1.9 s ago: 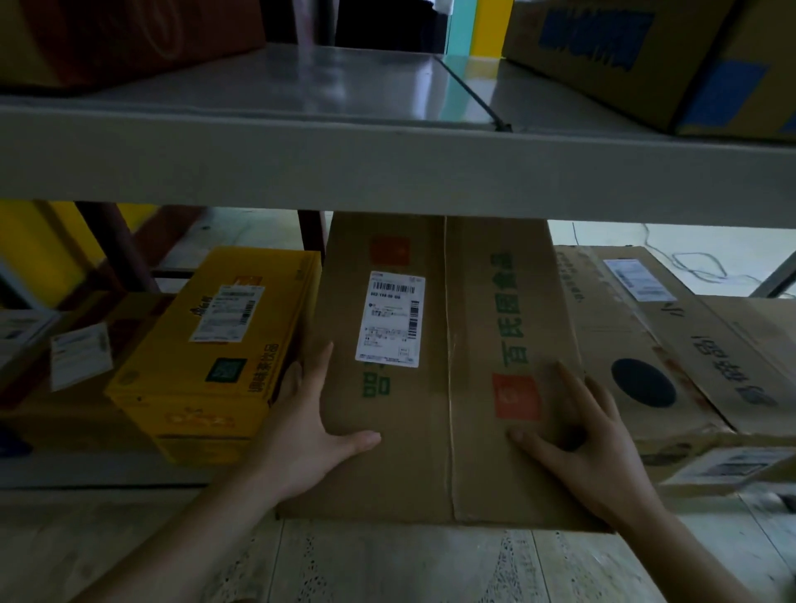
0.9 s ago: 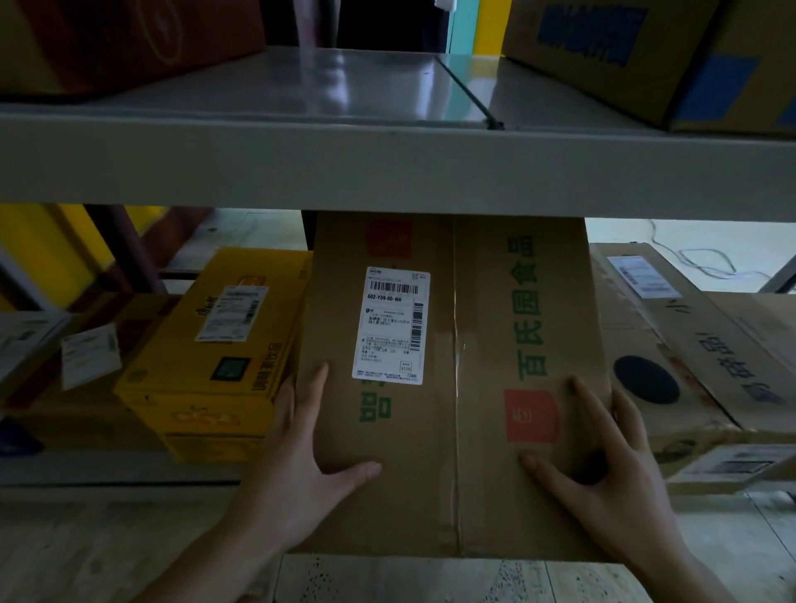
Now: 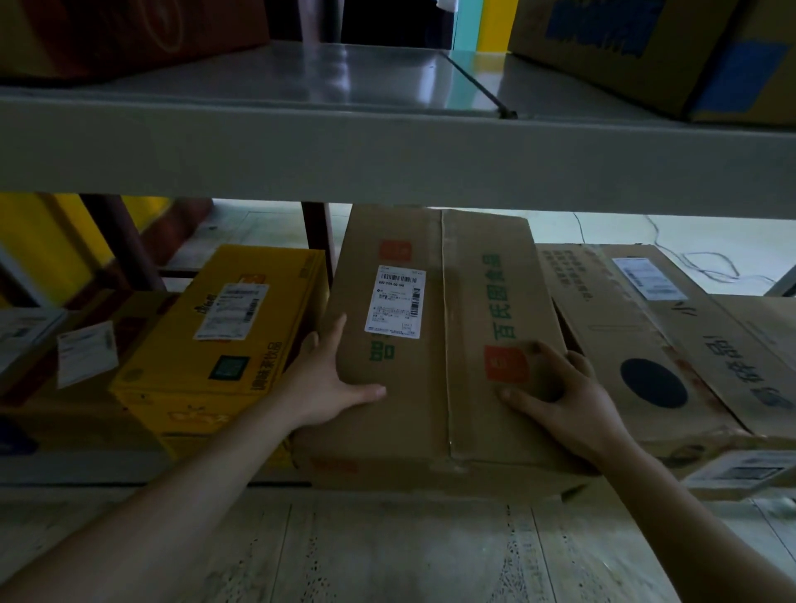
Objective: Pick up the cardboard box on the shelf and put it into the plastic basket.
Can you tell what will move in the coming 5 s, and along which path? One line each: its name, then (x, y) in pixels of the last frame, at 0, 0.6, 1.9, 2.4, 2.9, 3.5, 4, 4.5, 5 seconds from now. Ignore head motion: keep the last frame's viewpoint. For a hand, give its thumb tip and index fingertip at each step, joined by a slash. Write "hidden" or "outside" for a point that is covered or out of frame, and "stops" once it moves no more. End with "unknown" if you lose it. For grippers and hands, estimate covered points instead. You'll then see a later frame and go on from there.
cardboard box with green lettering and red logos: (442, 348) (433, 361) (421, 358) stops
cardboard box with a black circle: (678, 367) (678, 367) (678, 367) (703, 371) (702, 398) (713, 407) outside outside outside
left hand: (387, 387)/(340, 306) (385, 385)/(344, 323) (640, 359)/(596, 313) (663, 389)/(601, 334) (654, 399)/(586, 356) (685, 420)/(596, 341) (744, 451)/(670, 335) (768, 486)/(697, 362) (764, 486)/(689, 361)
right hand: (502, 391)/(534, 336) (482, 384)/(512, 344) (778, 380)/outside (788, 382)/(780, 353) (784, 394)/(791, 399) (779, 440)/(783, 364) outside outside outside

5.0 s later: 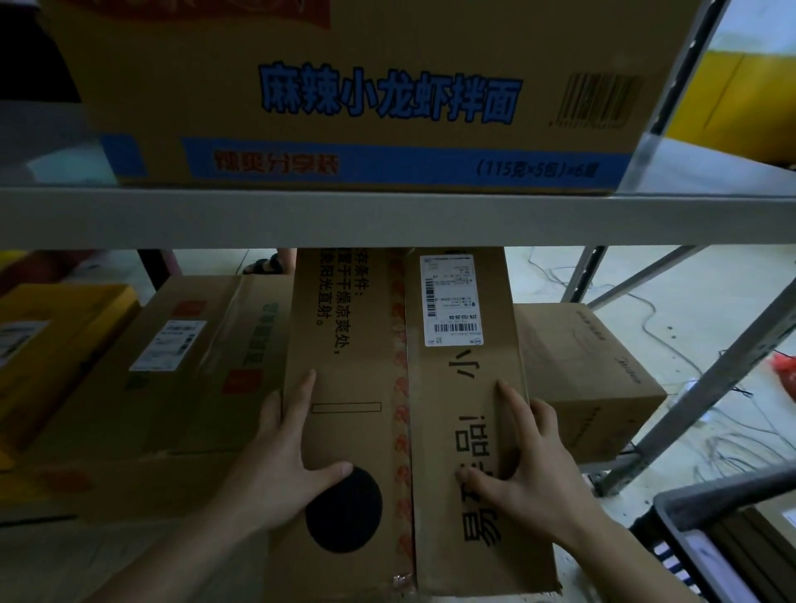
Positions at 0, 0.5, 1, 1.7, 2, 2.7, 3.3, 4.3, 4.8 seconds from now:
cardboard box with a black circle: (407, 414) (413, 403) (404, 362) (394, 377) stops
small Midea cardboard box: (581, 373) (581, 373) (581, 373) (581, 373) (581, 373) (581, 373) (569, 374) (603, 367) (591, 364)
left hand: (357, 460)/(307, 361) (361, 449)/(312, 353) (363, 382)/(326, 319) (357, 372)/(327, 332) (356, 371)/(332, 340) (499, 344)/(486, 318) (550, 380)/(519, 343) (612, 362)/(553, 348) (651, 344)/(580, 328)
right hand: (463, 475)/(503, 378) (467, 466)/(505, 372) (452, 388)/(478, 326) (430, 380)/(454, 342) (433, 376)/(454, 340) (576, 357)/(602, 335) (612, 374)/(629, 355) (663, 354)/(652, 334) (655, 363)/(659, 367)

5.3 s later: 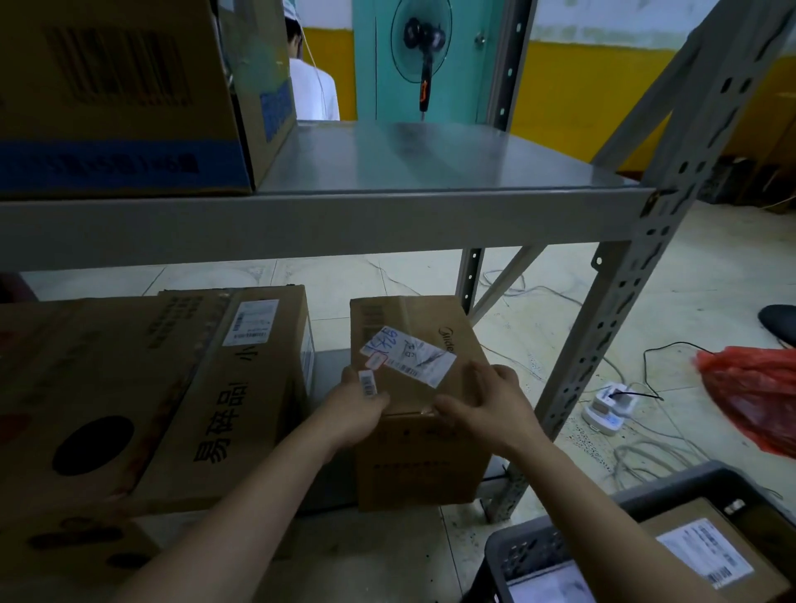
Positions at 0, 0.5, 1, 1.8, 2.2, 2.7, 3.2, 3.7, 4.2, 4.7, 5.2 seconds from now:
small Midea cardboard box: (417, 392) (410, 393) (415, 395) (397, 380) (408, 394) (411, 395) (410, 396) (417, 409) (412, 401) (429, 377) (496, 444)
left hand: (388, 386)/(368, 368) (384, 394)/(356, 373) (395, 350)/(357, 312) (373, 360)/(339, 325) (376, 386)/(333, 353) (376, 371)/(334, 343) (390, 430)/(333, 336) (379, 463)/(327, 340) (372, 457)/(318, 336) (359, 450)/(317, 304) (376, 522)/(370, 304)
right hand: (437, 397)/(469, 360) (443, 389)/(484, 361) (458, 390)/(507, 401) (464, 358)/(479, 362) (461, 353)/(470, 334) (474, 370)/(496, 350) (476, 407)/(504, 351) (493, 446)/(524, 368) (484, 447)/(519, 346) (512, 464)/(566, 331) (620, 566)/(689, 370)

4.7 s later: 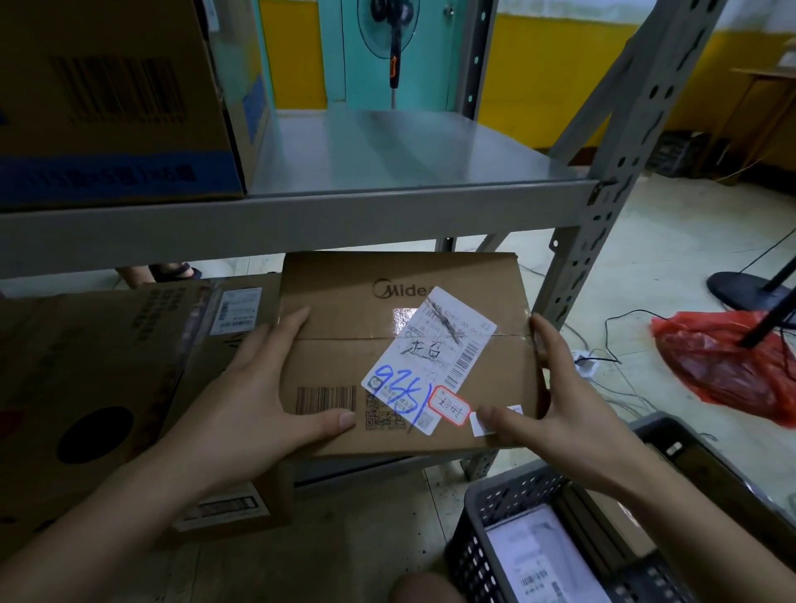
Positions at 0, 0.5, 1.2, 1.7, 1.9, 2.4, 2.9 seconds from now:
small Midea cardboard box: (410, 352) (460, 393) (754, 532) (688, 570) (657, 573) (621, 591) (608, 578)
left hand: (354, 417)/(308, 293) (373, 464)/(357, 293) (648, 491)/(661, 358) (607, 511)/(644, 424) (589, 533)/(616, 451) (553, 555)/(589, 480) (549, 549)/(583, 474)
right hand: (481, 419)/(525, 308) (558, 483)/(616, 335) outside outside outside outside outside

